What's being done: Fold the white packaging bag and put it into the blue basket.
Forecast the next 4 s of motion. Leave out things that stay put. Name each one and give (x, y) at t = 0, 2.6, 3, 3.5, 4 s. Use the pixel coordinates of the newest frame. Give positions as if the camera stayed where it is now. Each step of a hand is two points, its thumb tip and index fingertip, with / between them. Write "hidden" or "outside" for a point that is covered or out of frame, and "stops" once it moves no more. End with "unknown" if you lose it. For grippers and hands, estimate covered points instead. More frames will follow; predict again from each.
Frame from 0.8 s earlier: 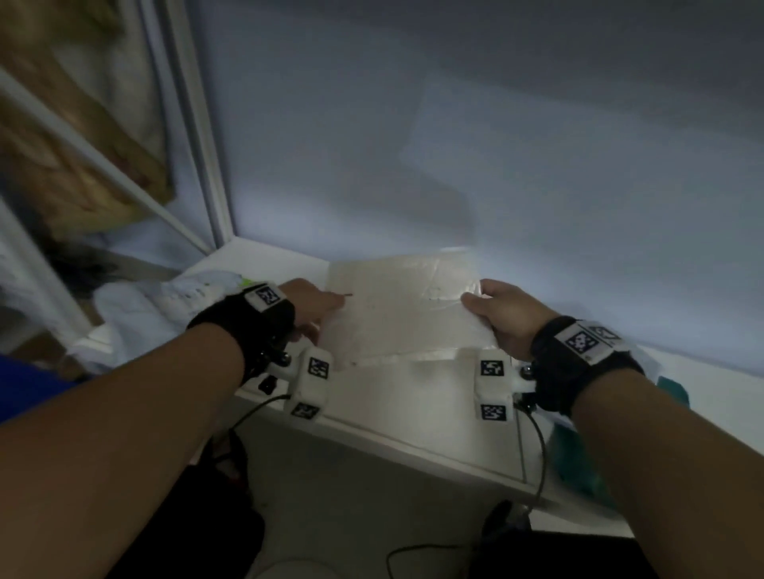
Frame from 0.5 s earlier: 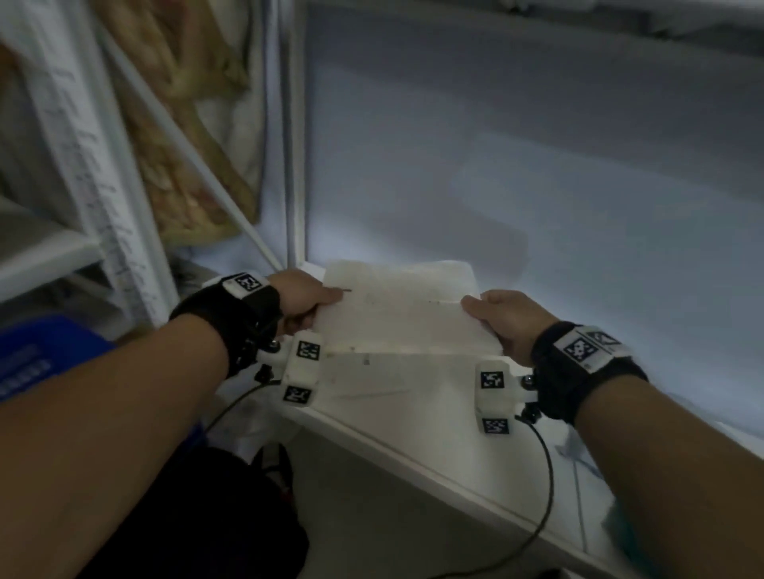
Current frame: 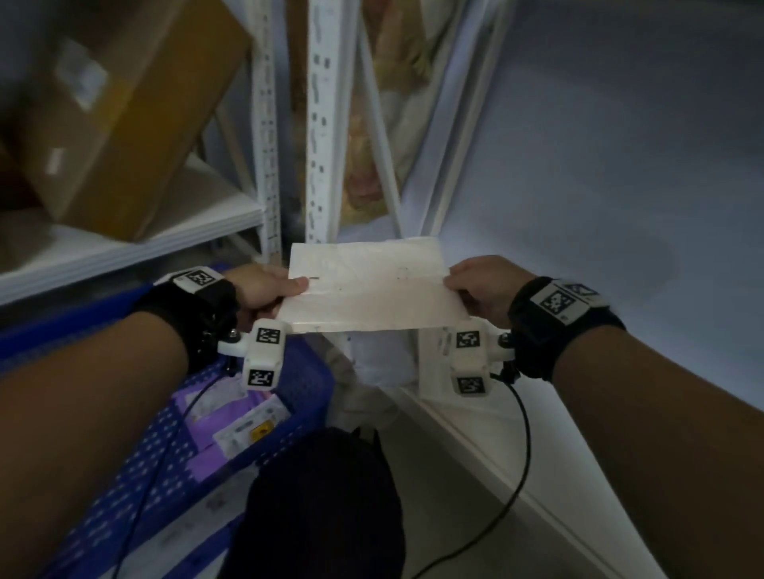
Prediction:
white padded packaging bag: (371, 285) (119, 522) (119, 522) (119, 522) hidden
left hand: (305, 285)/(296, 299) (158, 382)/(151, 391) (315, 298)/(308, 310) (432, 303)/(422, 312) (440, 338)/(435, 330)
right hand: (446, 285)/(442, 283) (196, 324)/(201, 329) (413, 276)/(411, 286) (553, 357)/(551, 361) (526, 385)/(530, 391)

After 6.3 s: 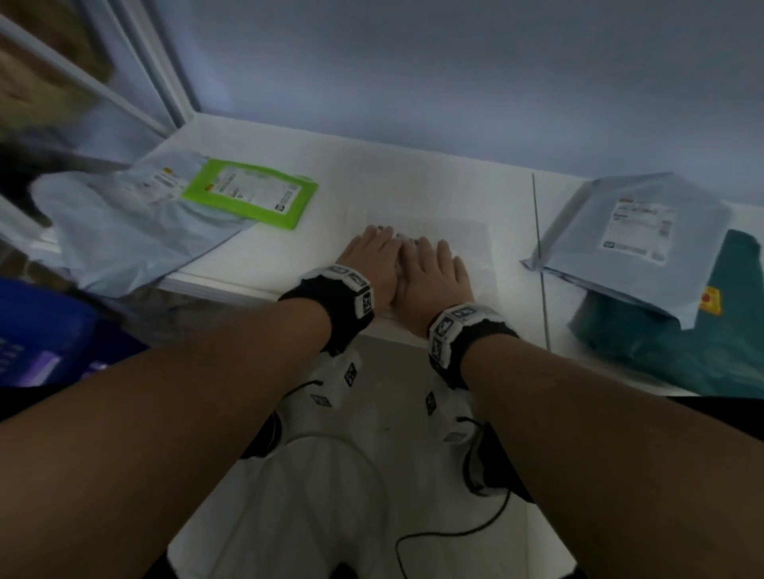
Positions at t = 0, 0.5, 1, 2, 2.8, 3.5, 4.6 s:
white padded packaging bag with barcode label: (418, 263) (411, 268) (413, 265) (416, 273) (408, 273) (411, 275) (384, 267)
left hand: (393, 265)/(397, 235) (398, 266)/(398, 234) (401, 269)/(399, 234) (405, 260)/(401, 226) (411, 261)/(393, 219) (413, 267)/(384, 217) (396, 184)/(392, 186)
right hand: (395, 271)/(407, 239) (407, 276)/(419, 240) (411, 272)/(422, 239) (421, 256)/(422, 238) (419, 258)/(431, 226) (423, 260)/(441, 228) (438, 198)/(448, 202)

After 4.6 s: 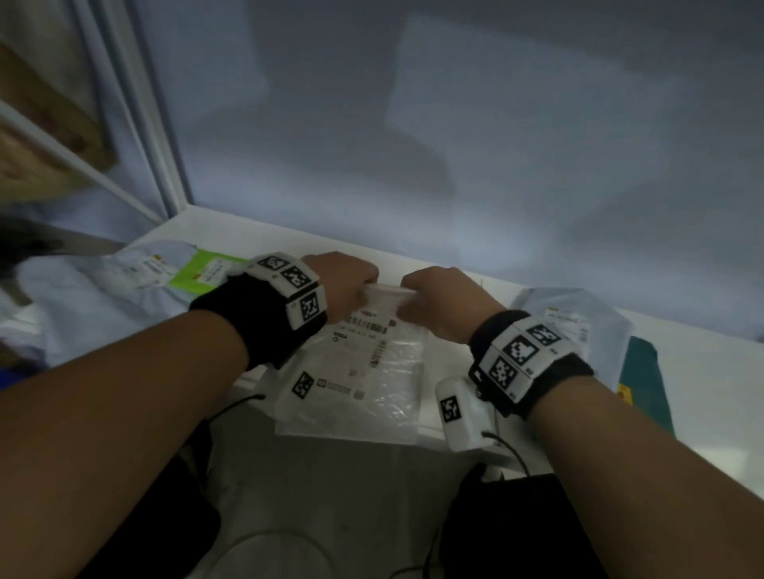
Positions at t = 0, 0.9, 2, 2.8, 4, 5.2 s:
white padded packaging bag with barcode label: (356, 364) (364, 341) (382, 304) (382, 300) (397, 272) (385, 354)
left hand: (369, 295)/(366, 296) (376, 271)/(372, 275) (329, 244)/(320, 252) (317, 236)/(315, 242) (317, 260)/(345, 263) (319, 298)/(322, 264)
right hand: (403, 308)/(411, 313) (406, 265)/(410, 270) (448, 247)/(451, 251) (445, 240)/(451, 260) (470, 255)/(456, 253) (440, 317)/(439, 323)

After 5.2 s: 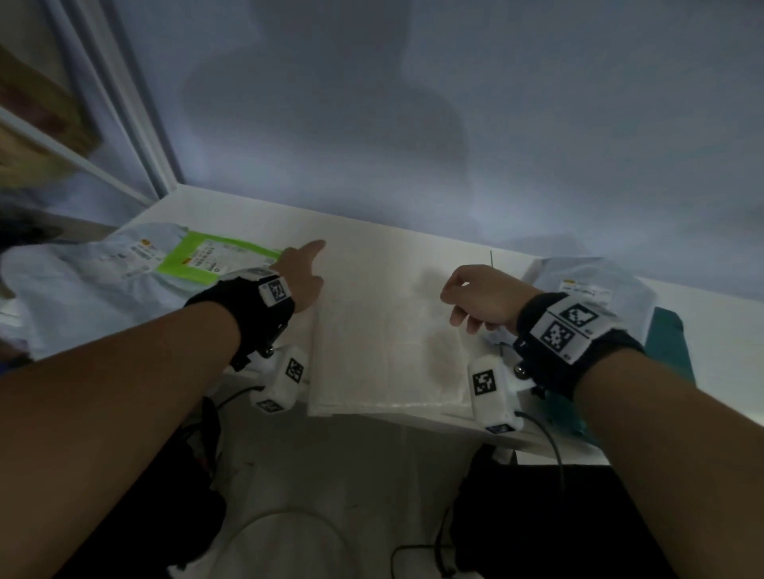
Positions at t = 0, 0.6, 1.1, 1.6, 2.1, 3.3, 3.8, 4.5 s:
white padded packaging bag with barcode label: (389, 334) (383, 351) (374, 355) (375, 355) (379, 357) (374, 354) stops
left hand: (317, 278)/(319, 241) (377, 343)/(374, 311) (365, 332)/(374, 304) (372, 331)/(372, 297) (374, 334)/(372, 299) (363, 343)/(353, 304) (366, 349)/(358, 306) (323, 341)/(297, 342)
right hand: (446, 294)/(446, 301) (390, 341)/(398, 312) (384, 343)/(395, 322) (383, 334)/(388, 307) (389, 343)/(403, 310) (383, 347)/(400, 314) stops

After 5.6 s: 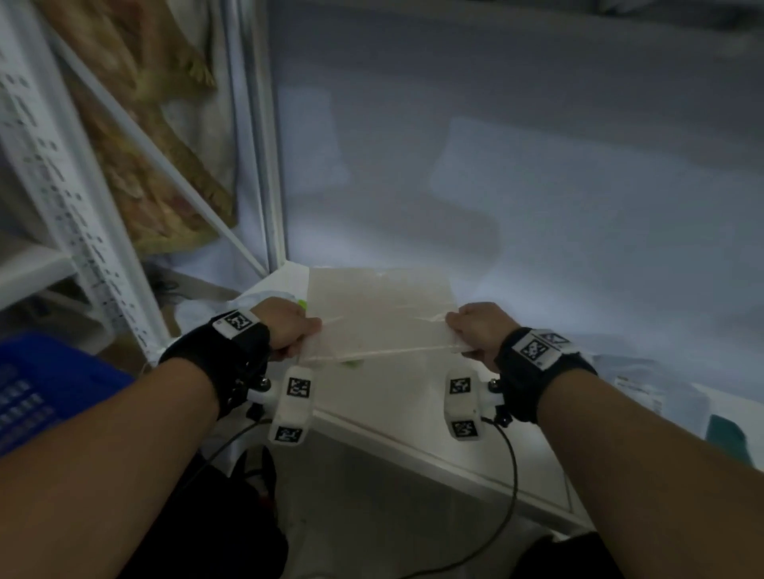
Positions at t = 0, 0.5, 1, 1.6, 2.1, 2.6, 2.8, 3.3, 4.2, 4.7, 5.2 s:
white padded packaging bag with barcode label: (380, 313) (397, 374) (429, 394) (440, 394) (438, 384) (437, 384) (436, 385) (436, 372) (439, 356) (442, 365) (422, 348)
left hand: (318, 319)/(301, 336) (364, 316)/(359, 320) (431, 322)/(435, 317) (444, 317)/(445, 318) (436, 317)/(437, 318) (419, 307)/(421, 311) (408, 313)/(409, 313) (408, 305)/(400, 300) (400, 291)/(398, 281) (398, 308)/(396, 304) (404, 300)/(404, 293)
right hand: (445, 318)/(450, 322) (463, 324)/(484, 297) (462, 321)/(454, 321) (472, 330)/(467, 327) (474, 328)/(470, 328) (494, 336)/(491, 334) (496, 334)/(494, 332) (507, 329)/(512, 334) (511, 325)/(523, 331) (506, 310)/(509, 316) (477, 286)/(477, 293)

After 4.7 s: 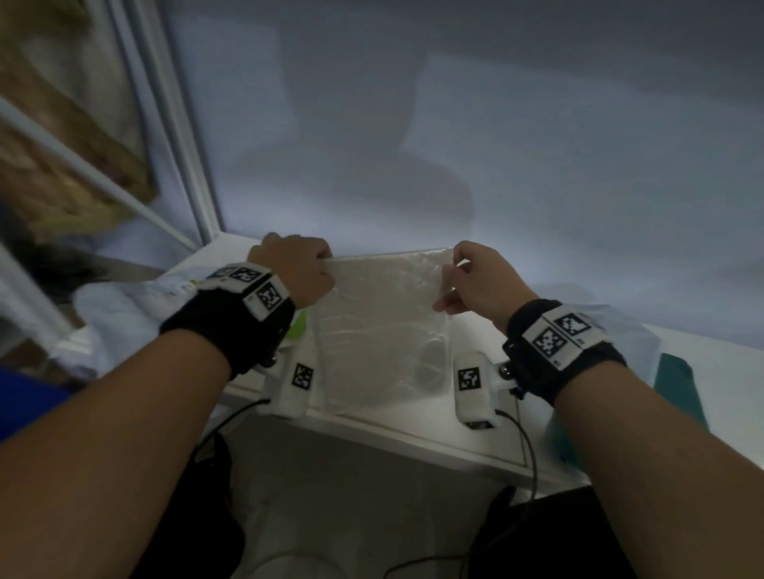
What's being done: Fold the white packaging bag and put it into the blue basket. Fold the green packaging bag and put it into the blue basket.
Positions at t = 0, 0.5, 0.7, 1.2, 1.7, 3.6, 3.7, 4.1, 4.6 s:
white padded packaging bag with barcode label: (384, 331) (355, 314) (332, 285) (42, 209) outside outside stops
left hand: (328, 272)/(327, 267) (328, 261)/(329, 253) (286, 232)/(280, 228) outside outside unknown
right hand: (448, 265)/(450, 271) (410, 239)/(411, 246) (366, 202)/(369, 206) (117, 125)/(142, 145) outside outside outside (91, 272)/(96, 282) (319, 297)/(326, 300)

